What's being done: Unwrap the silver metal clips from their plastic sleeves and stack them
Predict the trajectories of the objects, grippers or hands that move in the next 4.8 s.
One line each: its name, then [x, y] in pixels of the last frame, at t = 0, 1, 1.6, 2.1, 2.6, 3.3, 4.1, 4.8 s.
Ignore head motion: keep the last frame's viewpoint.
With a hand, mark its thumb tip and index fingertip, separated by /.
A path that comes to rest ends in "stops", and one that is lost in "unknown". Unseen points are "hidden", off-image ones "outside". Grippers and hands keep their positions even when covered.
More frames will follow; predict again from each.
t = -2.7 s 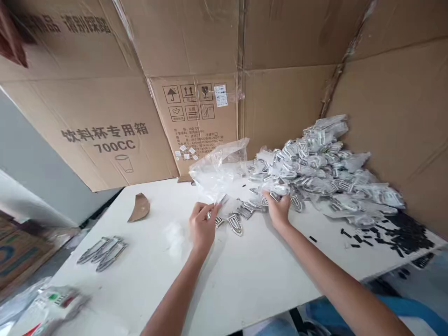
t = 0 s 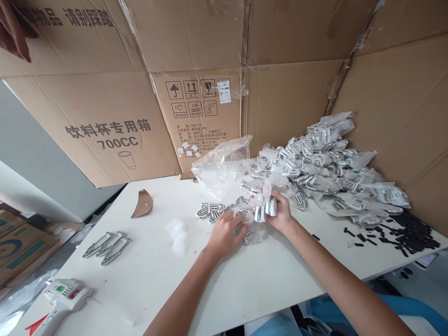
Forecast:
bunch of plastic-wrapped silver clips: [265, 206] [270, 198] [270, 195] [269, 195] [265, 199] [270, 197] [274, 194] [278, 194]
bunch of clear plastic sleeves: [239, 226] [241, 234] [246, 233] [229, 211] [209, 181] [234, 199] [219, 190] [233, 194]
silver metal clip: [246, 235] [248, 234] [249, 229] [237, 213] [233, 215] hidden hidden hidden
left hand: [245, 225]/[245, 228] [249, 236]/[241, 230] [255, 231]/[242, 227] [234, 203]/[233, 208] [207, 175]/[205, 184] [228, 199]/[235, 199] [222, 196]/[228, 194] [241, 205]/[242, 203]
right hand: [267, 190]/[261, 193] [273, 185]/[274, 188] [272, 183]/[273, 186] [273, 182]/[271, 184] [265, 185]/[266, 185] unknown

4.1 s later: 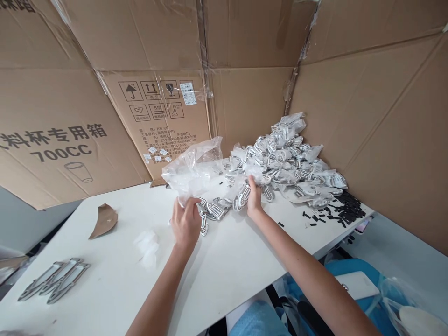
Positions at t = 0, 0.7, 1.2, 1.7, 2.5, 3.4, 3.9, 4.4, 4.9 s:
bunch of clear plastic sleeves: [189, 198] [206, 199] [199, 201] [200, 196] [198, 187] [202, 188] [204, 204] [212, 220] [220, 213]
left hand: [192, 204]/[199, 200] [214, 209]/[215, 207] [205, 198]/[204, 204] [201, 189]/[197, 196] [200, 182]/[196, 187] [200, 184]/[197, 192] [206, 189]/[195, 206] [205, 221]/[202, 226] [217, 225]/[219, 222]
right hand: [250, 176]/[248, 175] [255, 174]/[252, 181] stops

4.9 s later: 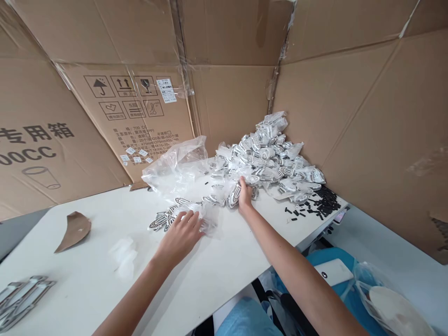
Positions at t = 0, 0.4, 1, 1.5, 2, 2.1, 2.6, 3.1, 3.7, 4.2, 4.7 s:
bunch of clear plastic sleeves: [203, 217] [192, 209] [179, 190] [207, 189] [213, 189] [214, 189] [216, 191] [207, 180] [222, 222] hidden hidden
left hand: [200, 229]/[202, 225] [190, 203]/[189, 208] [175, 179]/[169, 189] [202, 199]/[208, 198] [212, 202]/[213, 203] [213, 202]/[214, 204] [214, 200]/[216, 204] [206, 184]/[205, 187] [214, 226]/[215, 232] [281, 288]/[281, 282] unknown

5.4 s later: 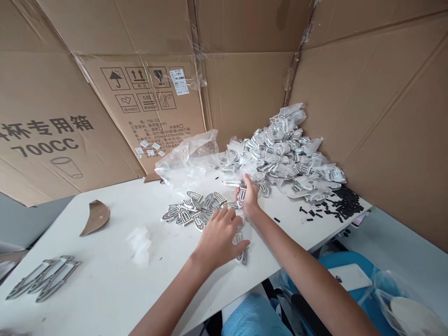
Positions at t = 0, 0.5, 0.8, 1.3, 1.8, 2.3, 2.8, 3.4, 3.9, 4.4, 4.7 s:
silver metal clip: [241, 250] [242, 269] [229, 275] [205, 219] [207, 219] hidden hidden hidden hidden hidden hidden
silver metal clip: hidden [234, 221] [234, 221] [234, 221] [234, 221] [234, 221] [239, 227] [242, 231] [245, 241] [249, 256] [249, 262]
bunch of clear plastic sleeves: [239, 245] [240, 257] [228, 258] [198, 197] [192, 184] [222, 228] [226, 234] [232, 226] [233, 234] [237, 240] [238, 247]
left hand: [246, 242]/[241, 230] [243, 263]/[240, 251] [234, 263]/[236, 256] [206, 192]/[207, 195] [196, 179]/[199, 177] [223, 239]/[225, 229] [232, 229]/[235, 231] [237, 223]/[232, 230] [239, 231]/[235, 238] [244, 241]/[242, 247] [255, 259]/[244, 251]

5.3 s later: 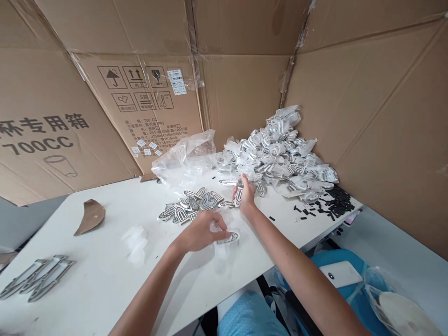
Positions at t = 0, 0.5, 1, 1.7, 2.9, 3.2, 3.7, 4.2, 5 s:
bunch of plastic-wrapped silver clips: [239, 192] [238, 193] [234, 193] [228, 195] [229, 197] [231, 197] [231, 198] [230, 199] [211, 215]
silver metal clip: [227, 238] [200, 198] [201, 210] hidden hidden hidden hidden hidden hidden
bunch of clear plastic sleeves: [218, 227] [192, 191] [193, 181] [204, 199] [197, 202] [192, 203] [191, 196] [193, 187] [206, 202]
silver metal clip: hidden hidden hidden [217, 189] [210, 182] [206, 190] [202, 194] [203, 203] hidden
left hand: [232, 233]/[225, 235] [199, 183]/[192, 190] [190, 173]/[187, 178] [207, 183]/[207, 198] [205, 185]/[203, 190] [200, 191]/[199, 195] [197, 186]/[197, 189] [190, 177]/[187, 180] [219, 203]/[214, 206]
right hand: [243, 173]/[240, 185] [241, 173]/[239, 183] [236, 174]/[233, 186] [233, 178]/[226, 184] [230, 181]/[225, 187] [227, 181]/[226, 188] [226, 182]/[225, 189] [224, 186]/[224, 192] unknown

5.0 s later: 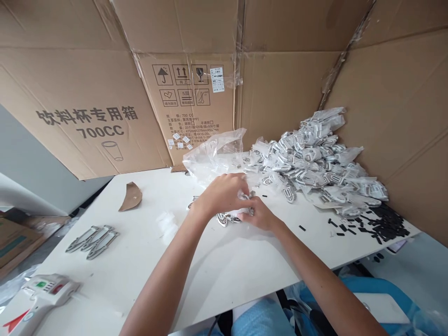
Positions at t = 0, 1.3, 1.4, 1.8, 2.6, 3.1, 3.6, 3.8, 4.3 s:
bunch of plastic-wrapped silver clips: [244, 209] [257, 204] [258, 201] [260, 204] [254, 204] [254, 202] [252, 208] [252, 209] [259, 202]
bunch of clear plastic sleeves: [239, 196] [240, 194] [237, 189] [227, 186] [232, 194] [232, 194] [228, 198] [228, 200] [226, 196]
left hand: [253, 199]/[247, 201] [240, 190]/[241, 194] [236, 185]/[236, 189] [227, 176]/[224, 181] [244, 178]/[241, 186] [242, 181]/[241, 184] [244, 182]/[236, 188] [237, 184]/[236, 187] [229, 176]/[228, 182]

